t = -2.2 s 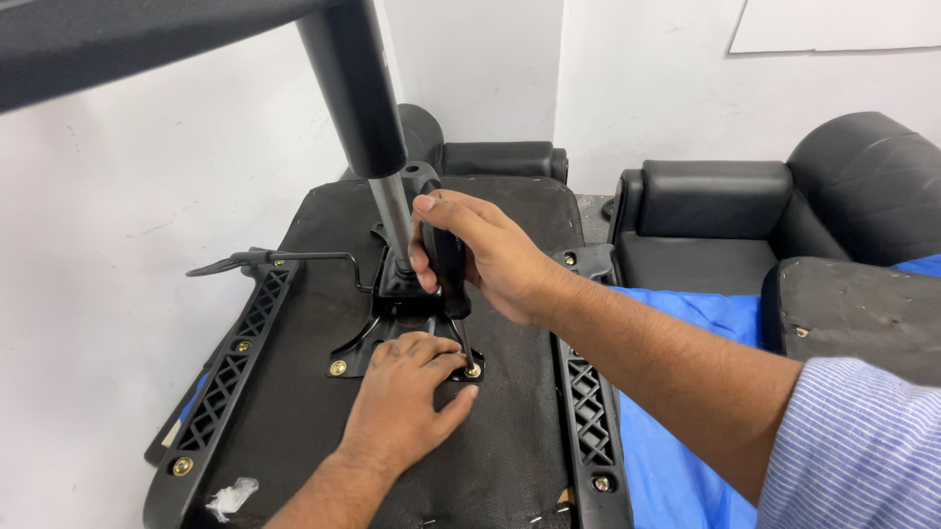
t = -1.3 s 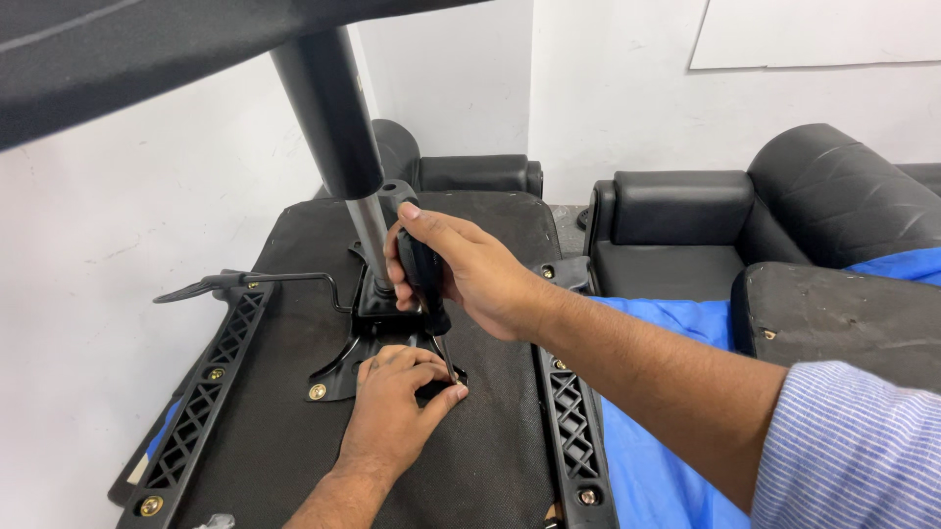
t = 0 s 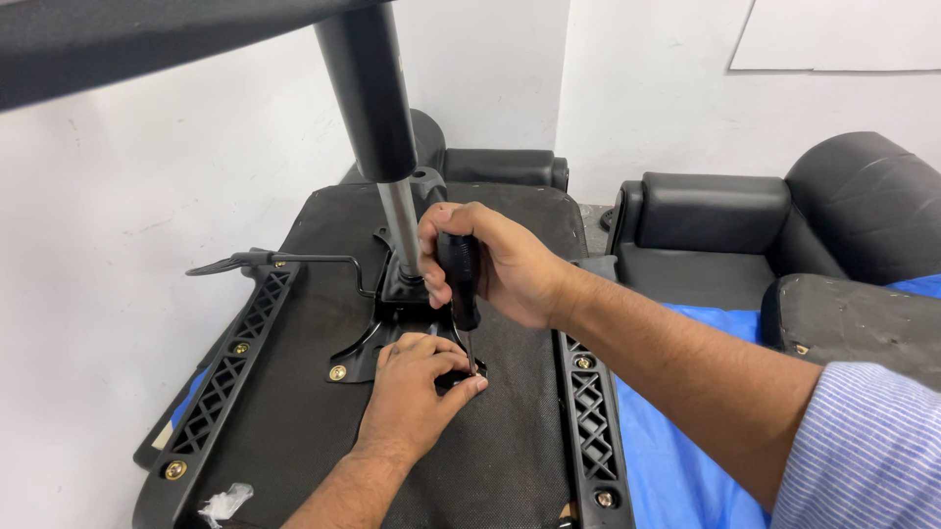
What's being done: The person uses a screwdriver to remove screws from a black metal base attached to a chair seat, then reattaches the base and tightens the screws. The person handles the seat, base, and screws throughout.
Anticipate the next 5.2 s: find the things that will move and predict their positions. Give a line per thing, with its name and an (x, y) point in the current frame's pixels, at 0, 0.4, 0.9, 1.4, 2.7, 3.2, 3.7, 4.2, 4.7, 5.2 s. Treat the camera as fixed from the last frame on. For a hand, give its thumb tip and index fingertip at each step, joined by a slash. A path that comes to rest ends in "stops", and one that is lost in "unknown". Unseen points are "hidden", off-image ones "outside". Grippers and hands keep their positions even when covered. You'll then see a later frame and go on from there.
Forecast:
right hand: (444, 211)/(431, 255) (428, 213)/(412, 263) (427, 210)/(418, 251) (417, 205)/(400, 265) (427, 231)/(410, 261) (446, 211)/(412, 255) (438, 210)/(411, 256) (427, 219)/(416, 256) (436, 209)/(415, 248) (425, 221)/(410, 264)

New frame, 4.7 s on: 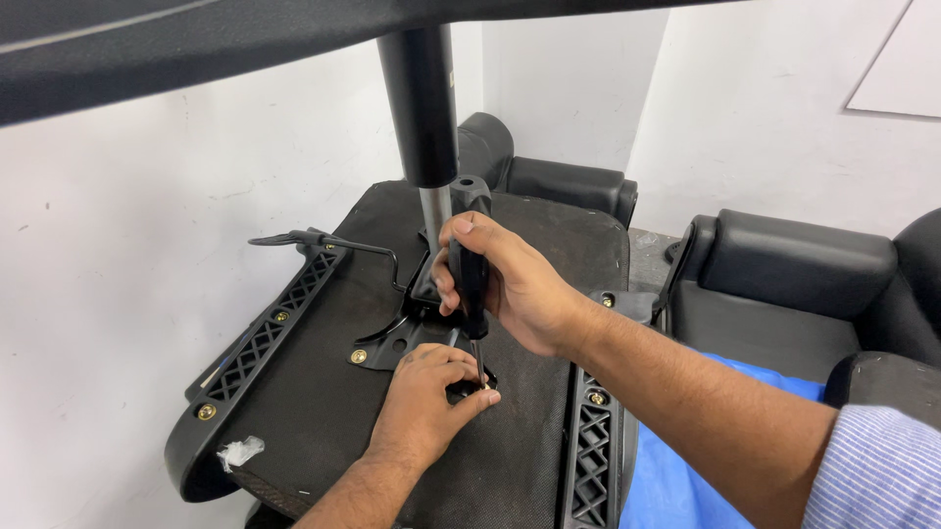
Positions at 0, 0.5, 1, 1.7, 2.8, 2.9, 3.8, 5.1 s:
left hand: (497, 401)/(481, 386) (498, 403)/(481, 388) (494, 406)/(481, 386) (498, 404)/(484, 386) (497, 407)/(483, 390) (497, 407)/(484, 388) (499, 409)/(485, 389) (460, 396)/(441, 360)
right hand: (463, 219)/(439, 253) (450, 229)/(431, 267) (462, 219)/(439, 262) (455, 223)/(441, 264) (454, 238)/(429, 285) (457, 230)/(429, 279) (445, 235)/(431, 291) (460, 208)/(435, 249)

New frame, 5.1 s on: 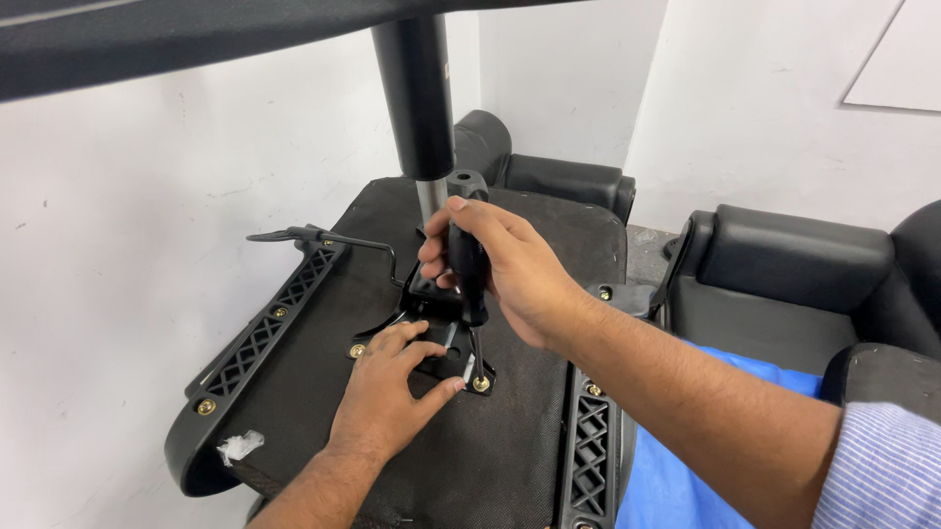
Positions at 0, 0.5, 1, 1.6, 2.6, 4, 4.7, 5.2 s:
brass screw: (481, 384) (480, 386) (481, 383) (480, 379) (473, 370) (466, 368) (465, 373) (474, 373)
left hand: (458, 387)/(439, 352) (470, 390)/(440, 331) (462, 382)/(416, 321) (462, 347)/(389, 301) (459, 344)/(393, 299) stops
right hand: (456, 200)/(432, 240) (436, 215)/(439, 265) (463, 200)/(448, 240) (475, 202)/(454, 245) (474, 205)/(444, 252) (465, 212)/(448, 249) (477, 217)/(452, 252) (471, 226)/(450, 257)

